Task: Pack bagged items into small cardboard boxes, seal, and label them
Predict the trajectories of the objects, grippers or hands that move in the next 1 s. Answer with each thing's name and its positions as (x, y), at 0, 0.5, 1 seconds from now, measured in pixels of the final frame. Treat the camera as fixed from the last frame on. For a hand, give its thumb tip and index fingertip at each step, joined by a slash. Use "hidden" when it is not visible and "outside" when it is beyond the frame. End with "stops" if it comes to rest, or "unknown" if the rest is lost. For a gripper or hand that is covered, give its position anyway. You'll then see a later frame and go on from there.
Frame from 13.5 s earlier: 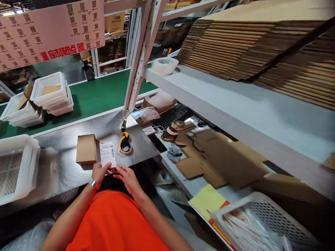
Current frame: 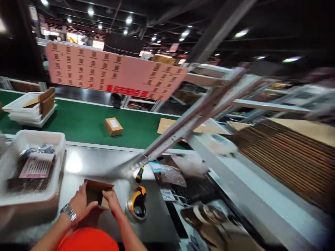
left hand: (93, 201)/(86, 183) (95, 194)/(91, 187) unknown

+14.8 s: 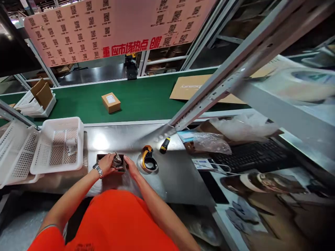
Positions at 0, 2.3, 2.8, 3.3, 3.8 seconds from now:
bunch of small bagged metal items: (117, 162) (111, 165) (111, 162) hidden hidden
left hand: (115, 170)/(117, 156) (114, 176)/(107, 163) (113, 167)/(99, 155) (107, 161)/(104, 154) (102, 159)/(103, 156)
right hand: (123, 156)/(120, 156) (112, 161)/(115, 158) (121, 154)/(118, 159) (119, 163)/(120, 158) (115, 175)/(115, 163)

